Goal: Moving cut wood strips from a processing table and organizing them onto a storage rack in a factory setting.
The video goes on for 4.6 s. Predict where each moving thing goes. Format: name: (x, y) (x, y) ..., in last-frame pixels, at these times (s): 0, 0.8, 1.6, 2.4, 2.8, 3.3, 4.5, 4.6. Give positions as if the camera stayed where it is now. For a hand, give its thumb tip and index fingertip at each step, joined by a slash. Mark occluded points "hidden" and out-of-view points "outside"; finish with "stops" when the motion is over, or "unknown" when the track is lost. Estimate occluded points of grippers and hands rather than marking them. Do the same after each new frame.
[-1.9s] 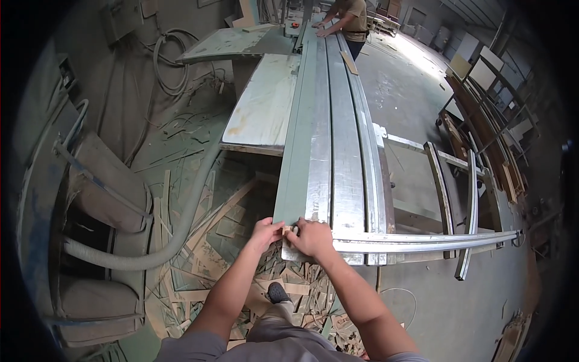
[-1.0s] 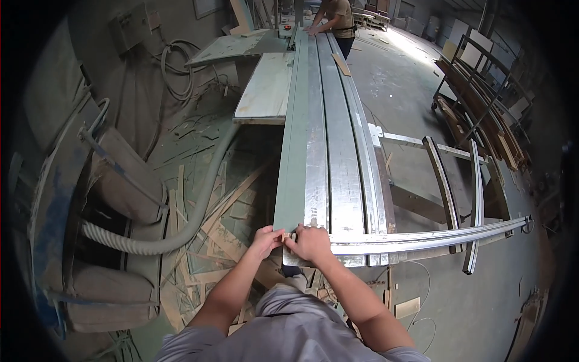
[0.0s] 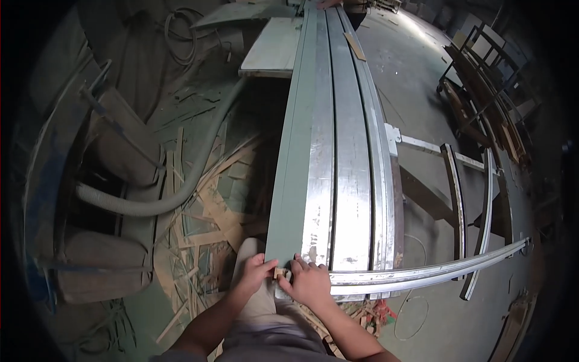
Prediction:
long thin green wood strip: (287, 127) (263, 211) (264, 314) (261, 354) outside outside outside outside
long green wood board: (301, 127) outside hidden hidden hidden hidden hidden hidden
metal sliding saw table with fence: (346, 140) (330, 234) (339, 342) outside (314, 51) stops
left hand: (276, 264)/(277, 262) (275, 331)/(276, 328) outside outside outside unknown
right hand: (285, 281)/(299, 271) (279, 353)/(295, 339) outside outside outside outside outside outside

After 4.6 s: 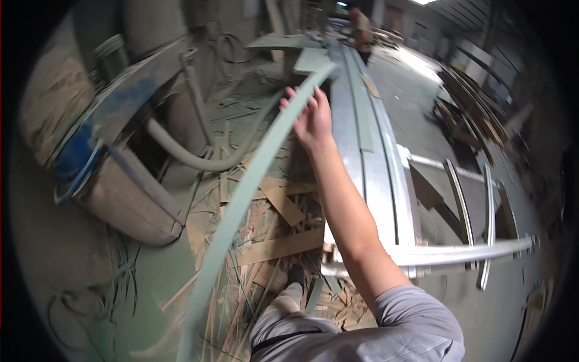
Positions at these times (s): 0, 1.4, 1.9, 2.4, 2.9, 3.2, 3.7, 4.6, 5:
long thin green wood strip: (254, 176) (440, 326) (475, 329) (499, 282) (518, 240) (523, 220) (520, 178) (502, 146) (492, 128)
left hand: outside (310, 222)/(311, 216) (467, 293)/(462, 296) (488, 266)/(484, 269) (517, 223)/(517, 230) (526, 208)/(525, 212) (527, 172)/(527, 175) (509, 139)/(509, 142) (498, 124)/(497, 126)

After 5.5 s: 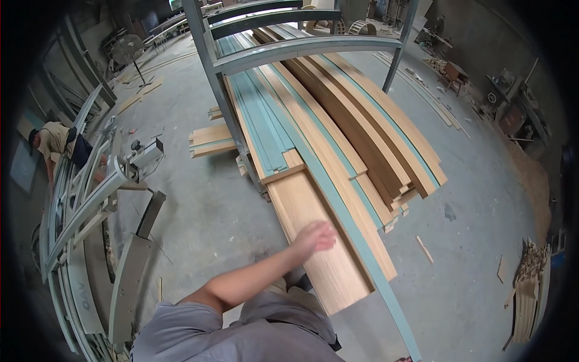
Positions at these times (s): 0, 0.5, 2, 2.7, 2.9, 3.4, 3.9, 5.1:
long thin green wood strip: (327, 188) (295, 152) (289, 147) (284, 155) (286, 157) (290, 148) (276, 125) (243, 133)
left hand: (327, 222)/(332, 225) (329, 228)/(333, 235) (311, 196)/(316, 199) (292, 165)/(297, 170) (295, 168)/(300, 172) (297, 194)/(306, 207) (268, 227)/(269, 233) outside
right hand: (412, 359)/(415, 355) (350, 270)/(341, 265) (320, 217)/(331, 207) (385, 334)/(382, 334) (386, 352)/(380, 350) (380, 328)/(380, 327) (320, 204)/(322, 198) (310, 285)/(309, 274)

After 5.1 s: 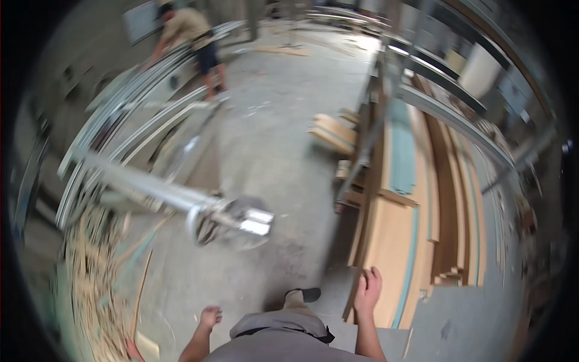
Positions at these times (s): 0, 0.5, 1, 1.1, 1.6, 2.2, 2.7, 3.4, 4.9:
metal sliding saw table with fence: (127, 95) (127, 95) (127, 95) (127, 95) (127, 95) (127, 95) (127, 95) (49, 169) (61, 162)
left hand: (219, 309)/(220, 311) outside outside outside outside outside (68, 298)/(69, 298) (54, 231)/(57, 232) (65, 176)/(66, 177)
right hand: (365, 278)/(370, 271) (262, 329)/(260, 323) (208, 338)/(210, 335) (210, 323)/(213, 324) (169, 314)/(174, 313) (82, 268)/(84, 269) (64, 248)/(66, 248) (48, 199)/(49, 195) (48, 212)/(48, 215)

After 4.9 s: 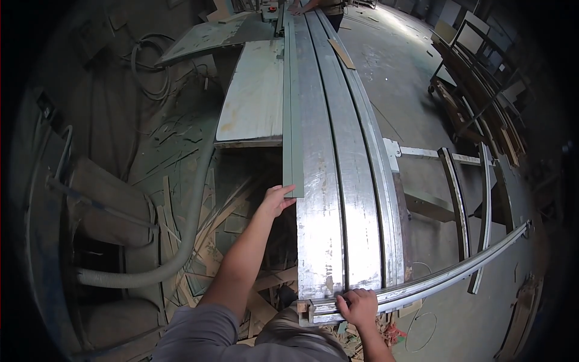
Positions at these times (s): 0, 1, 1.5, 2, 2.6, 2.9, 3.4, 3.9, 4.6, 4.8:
long thin green wood strip: (287, 104) (287, 131) (287, 151) (289, 180) (291, 226) (287, 253) (283, 282) (285, 302) (288, 347) (290, 358)
long green wood board: (295, 104) (300, 143) (303, 179) (308, 222) (309, 282) (300, 304) (294, 330) (298, 351) outside outside
metal sliding saw table with fence: (342, 140) (344, 166) (345, 181) (347, 201) (352, 228) (355, 240) (358, 262) (359, 278) (358, 302) (356, 312)
left hand: (293, 187)/(293, 186) (293, 226)/(292, 224) (293, 252)/(292, 250) (292, 274)/(291, 269) (295, 311)/(293, 305) (294, 324)/(293, 319) (296, 342)/(295, 338) (295, 358)/(295, 354) outside outside
right hand: (340, 298)/(348, 301) (319, 300)/(323, 289) (319, 333)/(324, 319) outside outside outside outside outside outside outside

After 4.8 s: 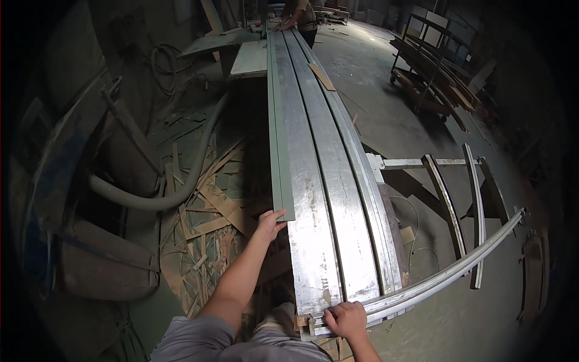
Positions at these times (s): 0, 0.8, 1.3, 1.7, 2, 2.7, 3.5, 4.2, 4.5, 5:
long thin green wood strip: (272, 119) (274, 150) (277, 161) (275, 161) (274, 164) (255, 234) (173, 218) (161, 260) (159, 258) (315, 258)
long green wood board: (280, 119) (284, 150) (288, 162) (287, 161) (280, 133) stops
metal sliding saw table with fence: (330, 161) (337, 192) (341, 201) (342, 200) (335, 192) stops
left hand: (284, 211)/(283, 209) (287, 249)/(286, 248) (289, 267)/(288, 264) (290, 266)/(289, 263) (290, 271)/(289, 272) outside (169, 351)/(156, 337) outside outside (145, 332)/(137, 331)
right hand: (328, 312)/(335, 315) (334, 352)/(340, 354) outside (336, 361)/outside (336, 361)/outside (313, 347)/(317, 339) (168, 310)/(167, 312) (199, 165)/(191, 170) (186, 112)/(188, 134) unknown

